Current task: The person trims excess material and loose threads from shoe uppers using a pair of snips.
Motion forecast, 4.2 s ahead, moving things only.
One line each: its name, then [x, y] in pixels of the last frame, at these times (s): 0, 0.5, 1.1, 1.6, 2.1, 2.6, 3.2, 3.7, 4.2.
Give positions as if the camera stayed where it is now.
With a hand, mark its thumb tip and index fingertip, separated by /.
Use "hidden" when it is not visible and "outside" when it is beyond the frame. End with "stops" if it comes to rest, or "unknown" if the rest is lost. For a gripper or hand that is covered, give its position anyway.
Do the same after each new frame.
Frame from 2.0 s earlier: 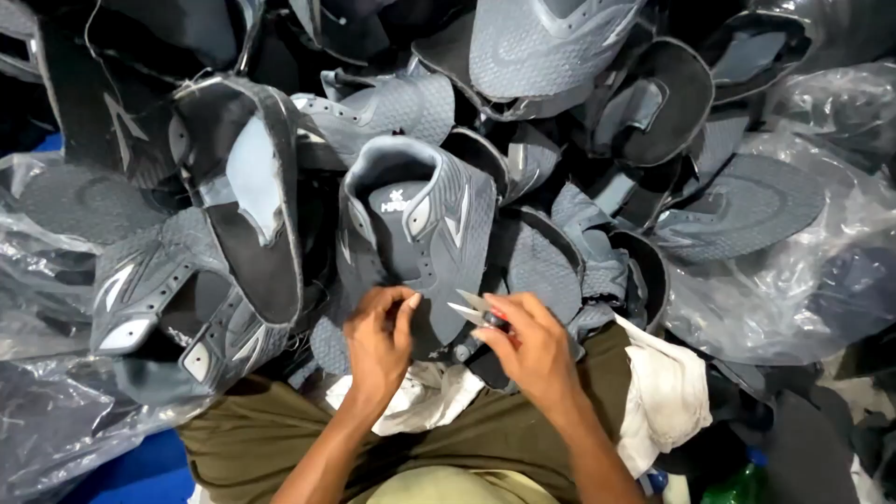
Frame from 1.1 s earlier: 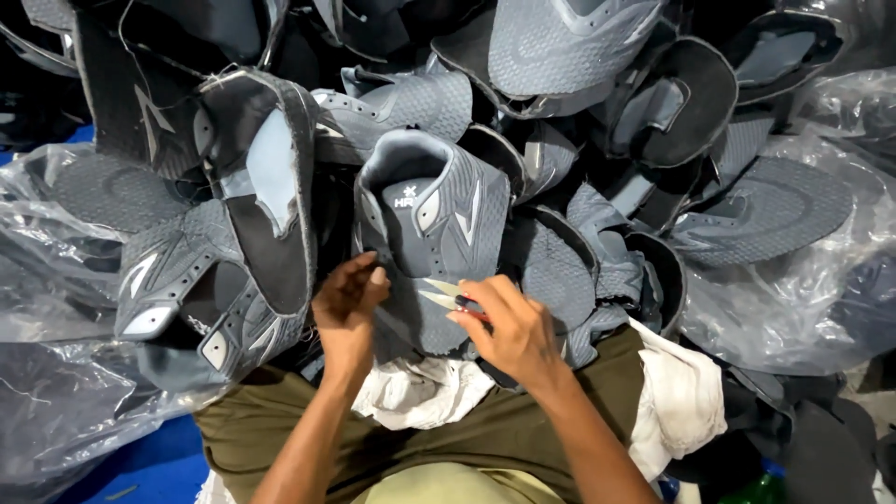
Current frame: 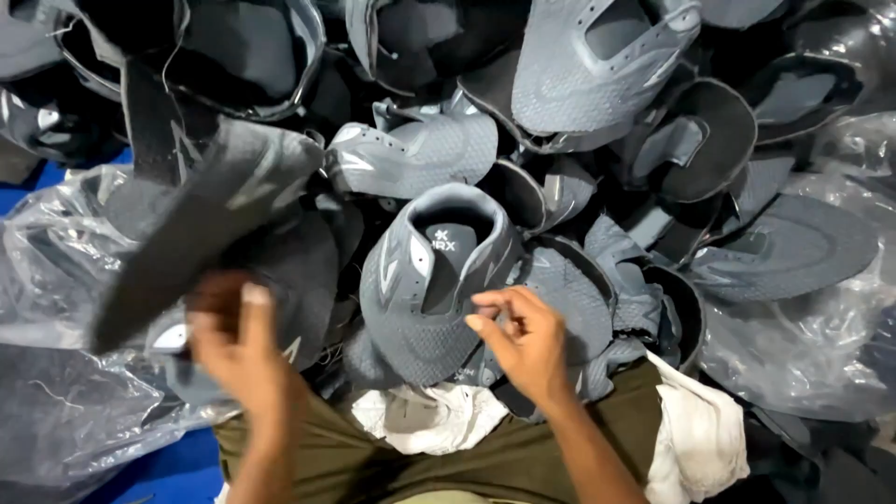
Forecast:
red-handled thread snips: hidden [520, 294] [556, 303] [541, 318] [452, 329] [465, 330] [534, 320] [544, 354] [622, 304]
gray knit shoe upper: [434, 284] [450, 297] [479, 297] [455, 307] [469, 303] [472, 292] [476, 307] [477, 331] [484, 263]
gray knit shoe upper: [210, 224] [252, 235] stops
left hand: [259, 295]/[241, 289] [411, 363]/[401, 326] [422, 278]/[422, 271] [388, 279]/[387, 284] [395, 299]/[398, 301] [403, 310]/[407, 308] [412, 318]/[417, 319] [422, 336]/[447, 321] [505, 372]/[497, 348]
right hand: [473, 320]/[481, 300] [475, 309]/[481, 295] [506, 315]/[521, 305] [503, 322]/[525, 282] [439, 339]/[463, 311] [444, 335]/[467, 313] [495, 333]/[512, 300] [508, 379]/[522, 340] [569, 324]/[574, 287]

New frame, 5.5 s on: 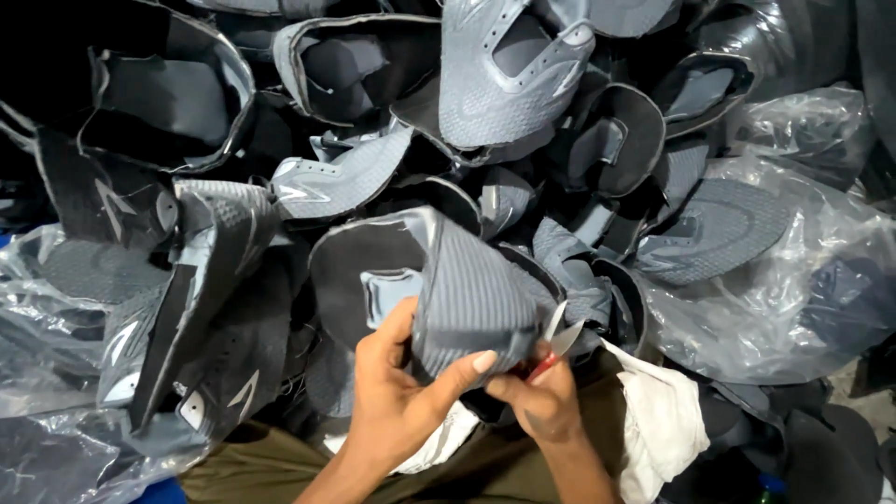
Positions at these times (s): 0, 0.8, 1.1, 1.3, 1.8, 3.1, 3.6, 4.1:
red-handled thread snips: [550, 350] [535, 341] [531, 338] [541, 344] hidden [400, 335] [418, 339] [404, 340]
gray knit shoe upper: [434, 301] [389, 347] [404, 366] [421, 366] [442, 377] [421, 380] [405, 372] [395, 370]
left hand: [485, 358]/[466, 319] [311, 341]/[330, 350] [268, 359]/[297, 369] [332, 361]/[348, 356] [250, 352]/[294, 348] [391, 378]/[395, 345] [372, 361]/[375, 351] [315, 354]/[331, 361]
right hand: [491, 383]/[491, 349] [475, 450]/[481, 412] [521, 353]/[521, 366] [513, 365]/[531, 362] [586, 381]/[542, 383] [385, 349]/[397, 321] [412, 349]/[417, 334] [395, 352]/[402, 335]

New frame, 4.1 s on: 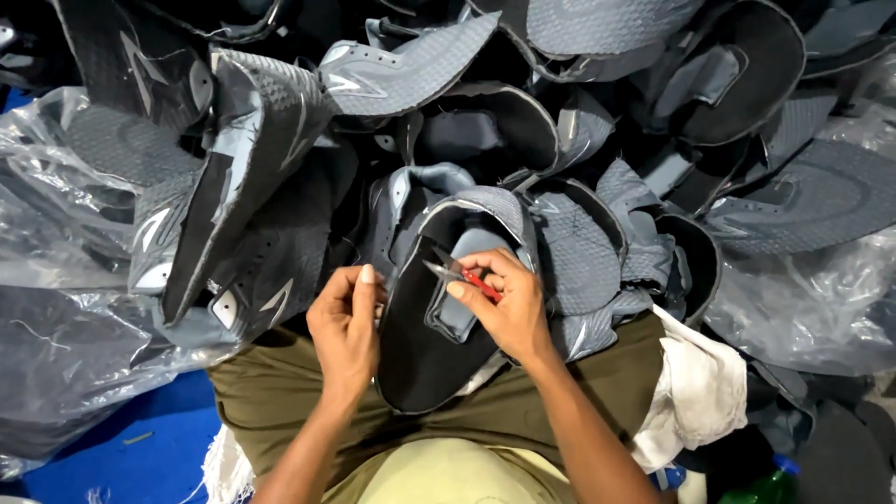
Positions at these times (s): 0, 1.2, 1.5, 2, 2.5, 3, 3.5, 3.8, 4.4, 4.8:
red-handled thread snips: [463, 276] [466, 280] [660, 290] [593, 284] [584, 307] [662, 294] [692, 300] [655, 293] [610, 298] [554, 366]
gray knit shoe upper: [448, 305] [468, 322] [485, 327] [479, 333] [467, 325] [438, 308] [447, 314] [426, 287] [420, 303] [414, 300]
left hand: [369, 273]/[382, 283] [423, 332]/[427, 315] [440, 342]/[449, 338] [437, 370]/[434, 334] [439, 364]/[431, 328] [408, 347]/[400, 311] [405, 348]/[405, 312] [396, 314]/[378, 288] [499, 339]/[504, 318] [488, 344]/[495, 316]
right hand: [453, 287]/[461, 270] [454, 296]/[472, 269] [600, 293]/[611, 257] [568, 277]/[569, 246] [553, 287]/[559, 268] [589, 297]/[607, 285] [635, 298]/[651, 286] [604, 291]/[618, 280] [559, 300]/[571, 290] [510, 363]/[520, 355]

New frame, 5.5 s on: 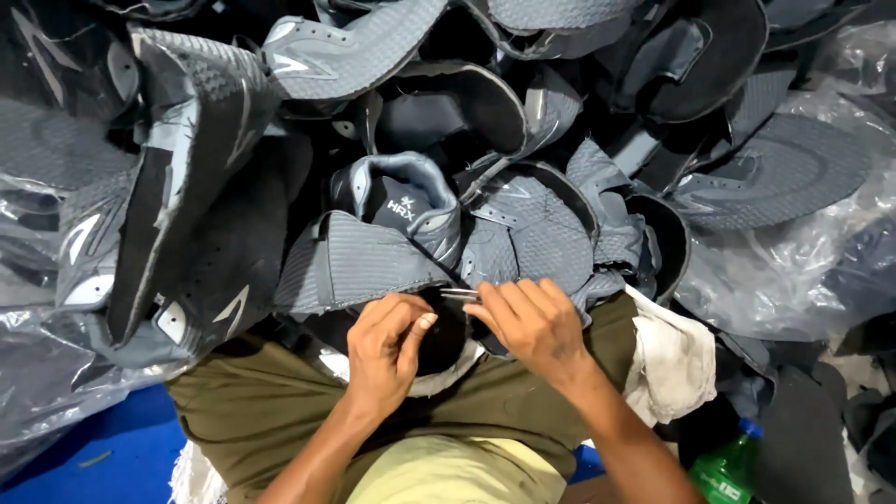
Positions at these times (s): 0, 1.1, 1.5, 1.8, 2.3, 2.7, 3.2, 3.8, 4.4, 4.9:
red-handled thread snips: [469, 295] [573, 248] [612, 230] [613, 231] [604, 258] [611, 268] [605, 268] [554, 271] [536, 305] [517, 303]
gray knit shoe upper: [367, 287] [396, 264] [511, 211] [437, 212] [392, 202] [374, 204] [410, 218] [407, 200] [395, 187] [401, 198]
left hand: [430, 315]/[423, 319] [350, 309]/[371, 325] [275, 334]/[241, 273] [415, 278]/[409, 235] [389, 288]/[375, 244] [366, 285]/[352, 248] [386, 294]/[372, 259] [358, 257]/[443, 283] [427, 324]/[452, 250] [428, 336]/[442, 258]
right hand: [471, 308]/[485, 286] [470, 277]/[480, 271] [579, 219]/[597, 249] [583, 220]/[579, 243] [566, 238]/[555, 250] [559, 264]/[566, 235] [564, 267]/[552, 250] [511, 275]/[531, 288] [521, 313]/[528, 305] [493, 311]/[512, 300]

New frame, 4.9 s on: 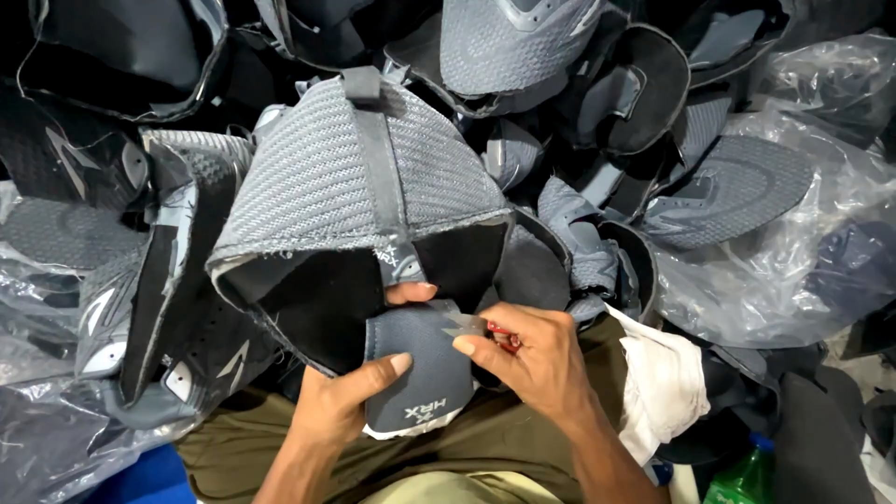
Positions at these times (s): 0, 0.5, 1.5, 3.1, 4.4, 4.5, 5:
red-handled thread snips: [487, 330] [491, 327] hidden [532, 317] [549, 283] [523, 256] [497, 270]
gray knit shoe upper: [367, 245] [388, 256] [459, 319] hidden hidden hidden hidden
gray knit shoe upper: [171, 259] [171, 259] [171, 259] [171, 259] [443, 313] [418, 287] [399, 279]
left hand: [399, 367]/[410, 295] [405, 374]/[417, 300] [451, 387]/[479, 339] outside [378, 309]/[354, 271] [348, 293]/[343, 272] [365, 313]/[356, 302]
right hand: [464, 340]/[483, 329] [487, 339]/[495, 332] [553, 321]/[530, 317] [511, 320]/[494, 320] [512, 292]/[516, 257] [484, 270]/[490, 231] [466, 268]/[482, 281]

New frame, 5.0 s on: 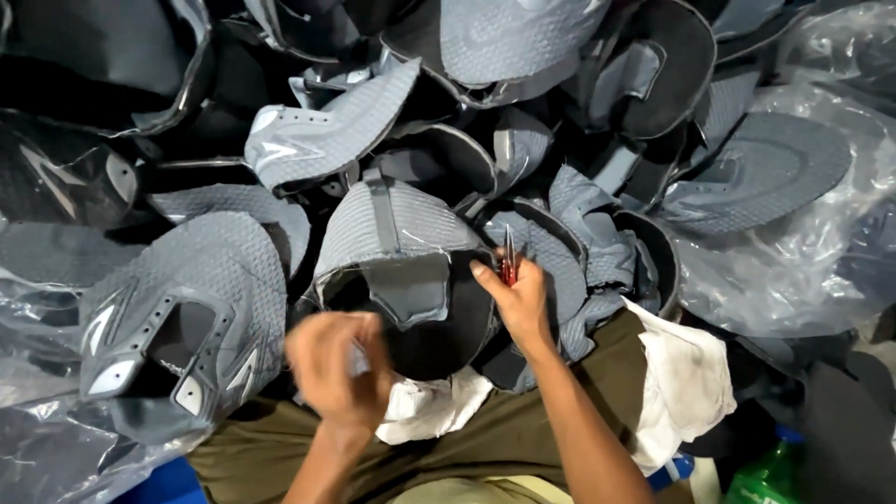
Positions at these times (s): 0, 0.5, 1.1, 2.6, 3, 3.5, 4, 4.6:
red-handled thread snips: [508, 265] [503, 267] [503, 269] [497, 266] [493, 267] [515, 270] [561, 286] [525, 334]
gray knit shoe upper: [406, 280] [408, 276] [409, 286] [412, 285] [410, 283] [417, 282] [447, 310] [441, 285]
left hand: [371, 319]/[361, 309] [419, 292]/[428, 280] [298, 367]/[287, 365] [417, 333]/[416, 319] [408, 330]/[402, 321] [398, 346]/[386, 350] [388, 367]/[367, 334] [383, 315]/[370, 305]
right hand: [475, 265]/[493, 277] [478, 266]/[502, 293] [478, 268]/[500, 295] [474, 272]/[481, 278] [469, 269]/[476, 275] [486, 267]/[509, 290] [530, 285]/[533, 295] [495, 333]/[509, 302]

